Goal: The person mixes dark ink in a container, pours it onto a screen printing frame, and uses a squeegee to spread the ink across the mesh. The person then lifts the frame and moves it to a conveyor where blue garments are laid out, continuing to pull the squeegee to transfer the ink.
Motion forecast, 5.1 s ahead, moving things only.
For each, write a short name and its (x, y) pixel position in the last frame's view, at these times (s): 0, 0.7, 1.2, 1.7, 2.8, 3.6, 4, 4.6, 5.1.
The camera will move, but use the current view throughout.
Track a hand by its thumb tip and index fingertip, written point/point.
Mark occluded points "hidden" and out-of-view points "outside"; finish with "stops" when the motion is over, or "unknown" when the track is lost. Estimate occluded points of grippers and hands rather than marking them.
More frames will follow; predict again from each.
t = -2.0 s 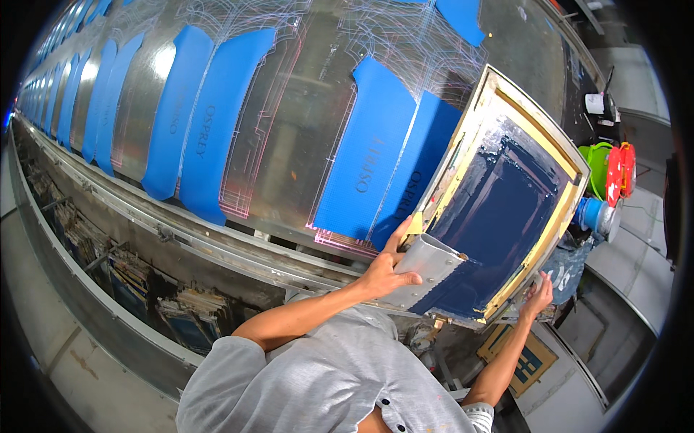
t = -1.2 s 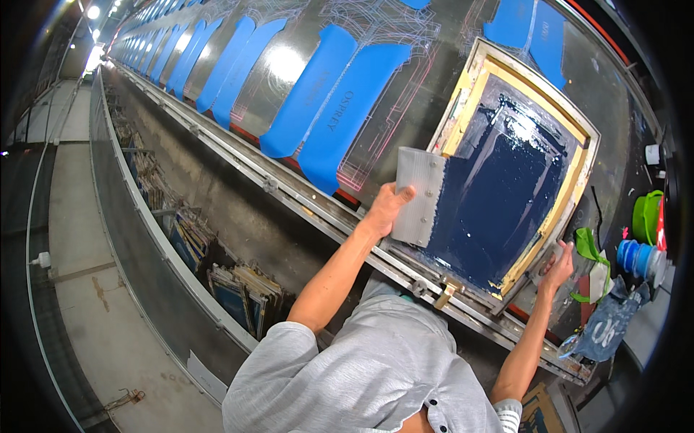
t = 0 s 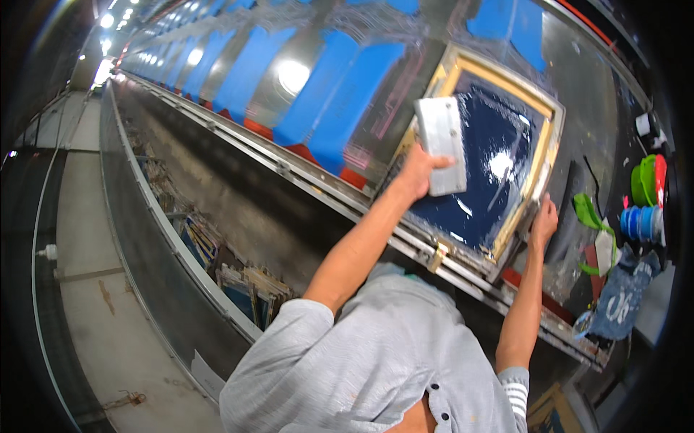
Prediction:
metal-handled squeegee: (441, 145) (444, 235) (471, 184) (502, 127) (476, 184) (461, 208) (496, 136) (493, 145) (469, 195)
left hand: (454, 163)/(452, 142) (442, 237)/(446, 231) (470, 186)/(476, 177) (493, 123)/(501, 125) (454, 172)/(463, 173) (441, 194)/(453, 193) (473, 125)/(483, 127) (469, 136)/(477, 138) (444, 188)/(461, 179)
right hand: (547, 196)/(544, 198) (546, 196)/(543, 202) (539, 201)/(537, 209) (545, 192)/(557, 193) (497, 192)/(496, 193) (483, 218)/(482, 213) (515, 146)/(512, 142) (510, 161)/(509, 156) (490, 208)/(487, 201)

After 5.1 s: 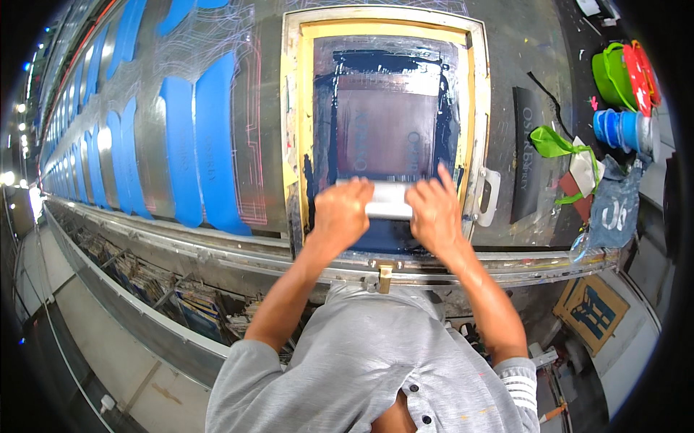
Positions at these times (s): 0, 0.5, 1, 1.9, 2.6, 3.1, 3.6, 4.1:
screen printing frame with yellow tape: (384, 132) (384, 132) (354, 124) (238, 121) (241, 114) (223, 124) stops
metal-handled squeegee: (388, 200) (384, 228) (352, 235) (226, 193) (226, 176) (217, 68) (224, 199) (220, 90)
left hand: (356, 204)/(371, 184) (360, 233)/(371, 215) (323, 237)/(331, 224) (213, 194)/(219, 186) (213, 181)/(216, 168) (205, 75)/(215, 70) (213, 197)/(218, 187) (206, 95)/(215, 91)
right hand: (420, 202)/(412, 198) (481, 163)/(492, 156) (473, 146)/(470, 150) (301, 123)/(307, 128) (302, 121)/(308, 129) (226, 79)/(226, 60) (239, 200)/(234, 192) (235, 90)/(233, 89)

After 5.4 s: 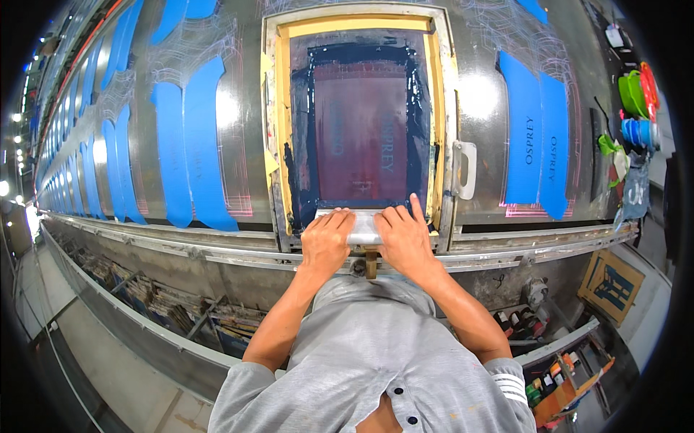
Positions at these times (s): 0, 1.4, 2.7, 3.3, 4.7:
screen printing frame with yellow tape: (361, 128) (233, 136) stops
metal-handled squeegee: (363, 227) (227, 219) (227, 193) (227, 107) (230, 211)
left hand: (339, 230)/(352, 213) (213, 224)/(218, 213) (215, 194)/(220, 183) (210, 113)/(219, 108) (217, 214)/(221, 203)
right hand: (384, 231)/(381, 214) (304, 132)/(310, 138) (243, 194)/(238, 185) (242, 109)/(239, 105) (239, 198)/(248, 175)

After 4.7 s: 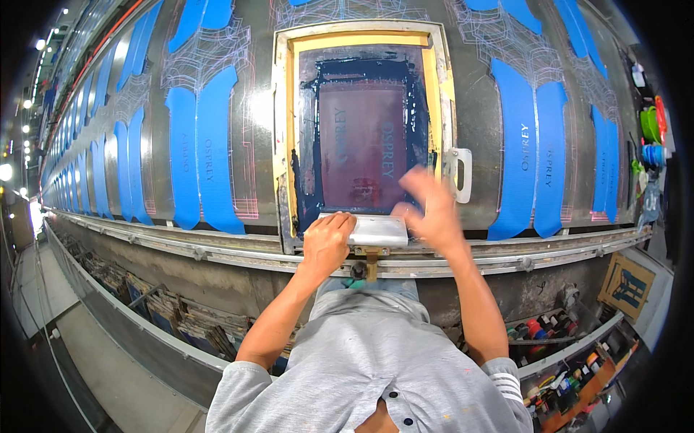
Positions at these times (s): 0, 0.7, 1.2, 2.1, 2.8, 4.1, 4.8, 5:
screen printing frame with yellow tape: (364, 136) (268, 135) (221, 145) (223, 146) (223, 146) (223, 146) (221, 144) (205, 142)
metal-handled squeegee: (364, 229) (269, 225) (211, 231) (201, 92) (212, 184) (211, 149) (218, 217) (208, 216)
left hand: (341, 234)/(352, 220) (249, 225)/(256, 213) (198, 234)/(203, 224) (190, 101)/(201, 93) (197, 185)/(205, 179) (197, 151)/(207, 143) (207, 220)/(211, 209) (200, 220)/(202, 209)
right hand: (401, 214)/(411, 186) (364, 135)/(364, 146) (286, 144)/(292, 153) (207, 101)/(209, 85) (224, 184)/(224, 181) (222, 149)/(220, 144) (293, 138)/(304, 141) (274, 139)/(283, 147)

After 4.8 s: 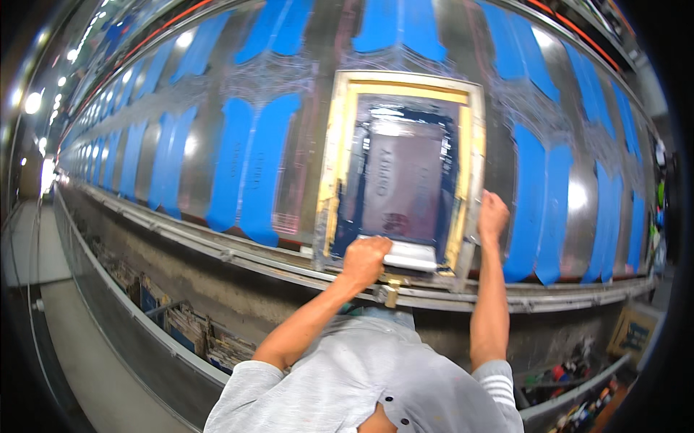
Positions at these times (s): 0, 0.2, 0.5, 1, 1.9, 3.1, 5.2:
screen printing frame with yellow tape: (401, 175) (388, 167) (344, 178) (329, 178) (312, 170) (312, 170) (215, 153)
metal-handled squeegee: (398, 254) (386, 252) (330, 255) (316, 260) (333, 121) (296, 250) (190, 212)
left hand: (378, 256)/(390, 245) (368, 255)/(378, 243) (309, 243)/(311, 242) (303, 260)/(309, 252) (313, 121)/(326, 118) (277, 247)/(291, 235) (179, 213)/(185, 205)
right hand: (487, 192)/(488, 196) (487, 190)/(486, 199) (433, 189)/(433, 200) (429, 197)/(430, 208) (348, 130)/(348, 122) (317, 260)/(312, 247) (259, 169)/(264, 177)

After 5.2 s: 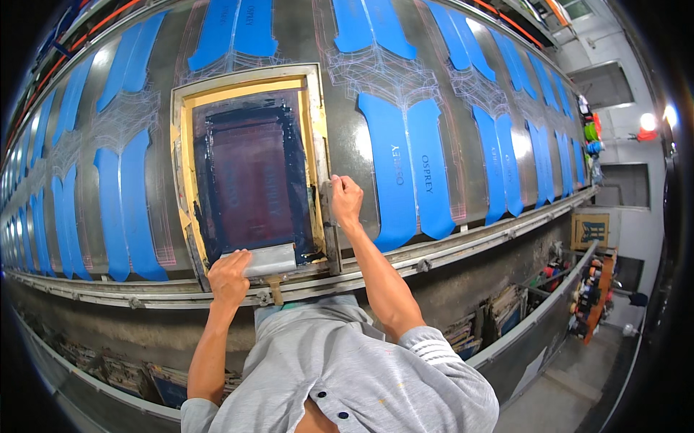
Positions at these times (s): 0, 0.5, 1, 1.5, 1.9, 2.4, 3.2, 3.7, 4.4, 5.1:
screen printing frame with yellow tape: (254, 176) (250, 181) (244, 178) (244, 178) (244, 178) (244, 178) (244, 178) (245, 183) (147, 200) (166, 194)
metal-handled squeegee: (259, 261) (251, 256) (249, 120) (258, 257) (249, 141) (257, 262) (257, 250) (257, 259) (156, 267) (151, 236)
left hand: (239, 271)/(247, 255) (233, 267)/(238, 250) (230, 129)/(239, 124) (243, 264)/(249, 250) (228, 145)/(242, 140) (241, 268)/(249, 252) (240, 256)/(249, 240) (242, 264)/(249, 251) (146, 270)/(149, 260) (146, 240)/(145, 229)
right hand: (335, 176)/(336, 183) (328, 172)/(331, 181) (266, 124)/(263, 108) (276, 258)/(270, 249) (269, 140)/(268, 140) (276, 264)/(270, 257) (276, 253)/(270, 242) (335, 175)/(340, 178) (222, 187)/(224, 202) (226, 184)/(234, 194)

